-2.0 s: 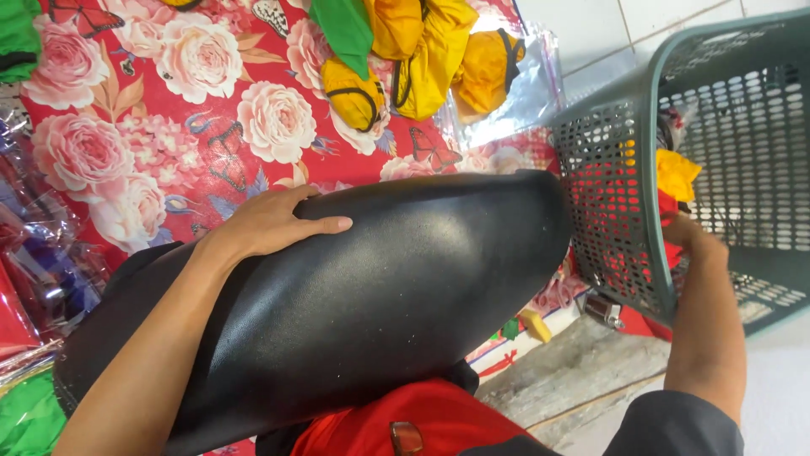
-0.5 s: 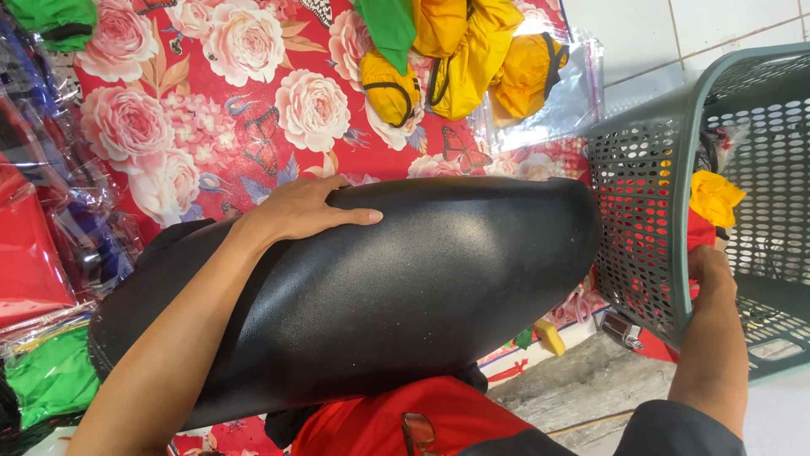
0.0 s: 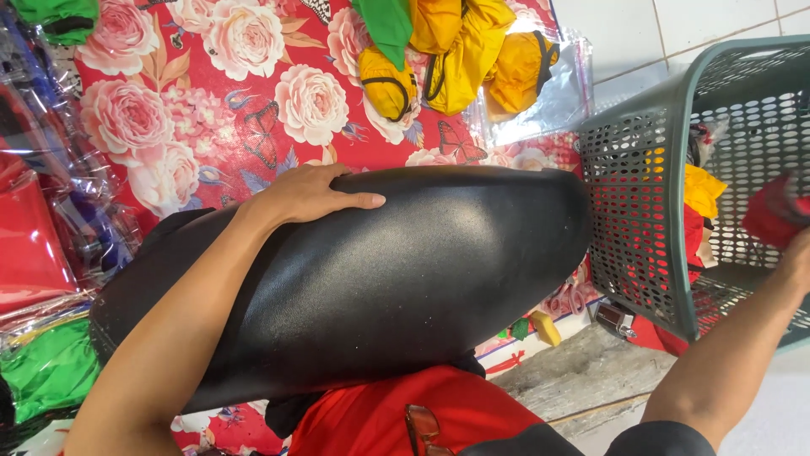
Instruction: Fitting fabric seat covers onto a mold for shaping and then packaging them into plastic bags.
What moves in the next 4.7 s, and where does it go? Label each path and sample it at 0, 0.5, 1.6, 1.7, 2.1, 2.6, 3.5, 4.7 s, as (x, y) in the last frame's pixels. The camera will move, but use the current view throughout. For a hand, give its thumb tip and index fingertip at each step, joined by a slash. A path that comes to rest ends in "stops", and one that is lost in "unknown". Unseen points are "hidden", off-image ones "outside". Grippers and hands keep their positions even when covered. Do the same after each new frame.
red fabric seat cover with gray trim: (777, 213) (725, 75) (313, 168) (303, 167) (314, 154) (354, 201) (326, 149) (315, 126)
left hand: (383, 200)/(350, 175) (372, 209)/(341, 173) (275, 101)/(246, 153) (235, 86)/(215, 144) (210, 99)/(200, 101) (286, 127)/(295, 121) (226, 118)/(208, 148) (196, 92)/(186, 87)
right hand: outside/(803, 226) (801, 61)/(787, 49) (324, 132)/(337, 134) (335, 121)/(366, 151) (351, 113)/(337, 90) (331, 163)/(315, 169) (397, 123)/(389, 114) (414, 84)/(419, 77)

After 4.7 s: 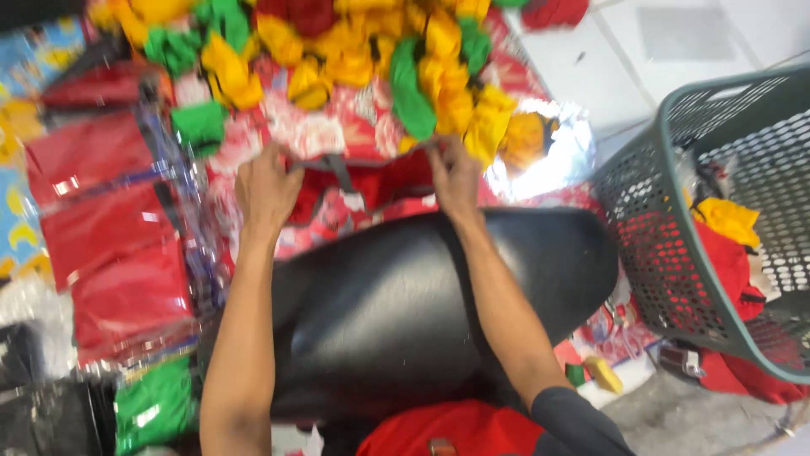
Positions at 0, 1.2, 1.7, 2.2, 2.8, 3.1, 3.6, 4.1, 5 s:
red fabric seat cover with gray trim: (367, 180) (341, 211) (348, 184) (350, 189) (363, 176) (368, 186) (371, 201) (398, 215) (473, 305)
left hand: (295, 164)/(290, 161) (338, 148)/(329, 112) (323, 161)/(330, 106) (347, 148)/(315, 99) (344, 143)/(311, 105) (346, 145)/(313, 112) (354, 147)/(322, 115) (389, 164)/(374, 145) (503, 354)/(487, 356)
right hand: (433, 148)/(436, 142) (335, 187)/(328, 146) (355, 174)/(359, 162) (366, 172)/(368, 153) (393, 163)/(379, 165) (362, 160)/(378, 163) (371, 168)/(373, 145) (395, 161)/(389, 157) (498, 360)/(510, 355)

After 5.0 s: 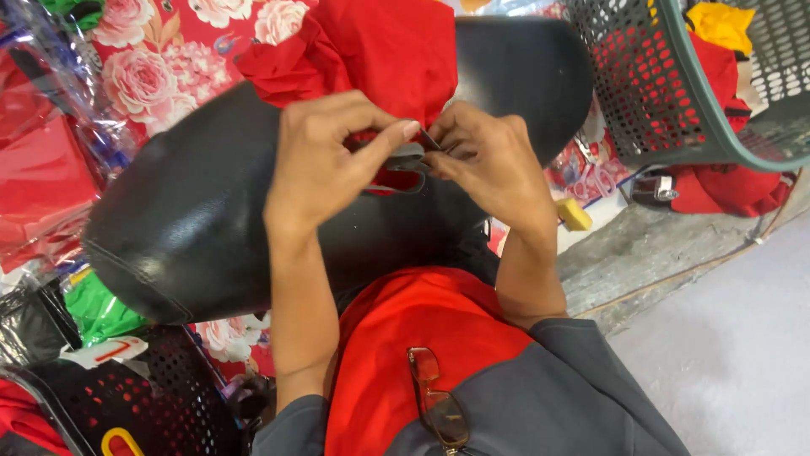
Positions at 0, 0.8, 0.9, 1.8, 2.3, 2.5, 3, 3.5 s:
red fabric seat cover with gray trim: (373, 70) (468, 117) (457, 120) (406, 127) (390, 139) (395, 142) (393, 146) (386, 151)
small black thread snips: hidden hidden hidden (489, 221) (489, 221) (489, 221) (514, 220) (547, 220)
left hand: (413, 122)/(397, 132) (492, 175)/(491, 180) (485, 177)/(485, 182) (419, 184)/(412, 188) (406, 174)/(407, 183) (410, 181)/(406, 186) (399, 196)/(407, 175) (421, 204)/(404, 194)
right hand: (424, 155)/(435, 143) (500, 192)/(514, 177) (497, 195)/(508, 179) (433, 189)/(426, 169) (457, 195)/(474, 141) (521, 194)/(522, 197) (498, 231)/(494, 217) (534, 228)/(538, 211)

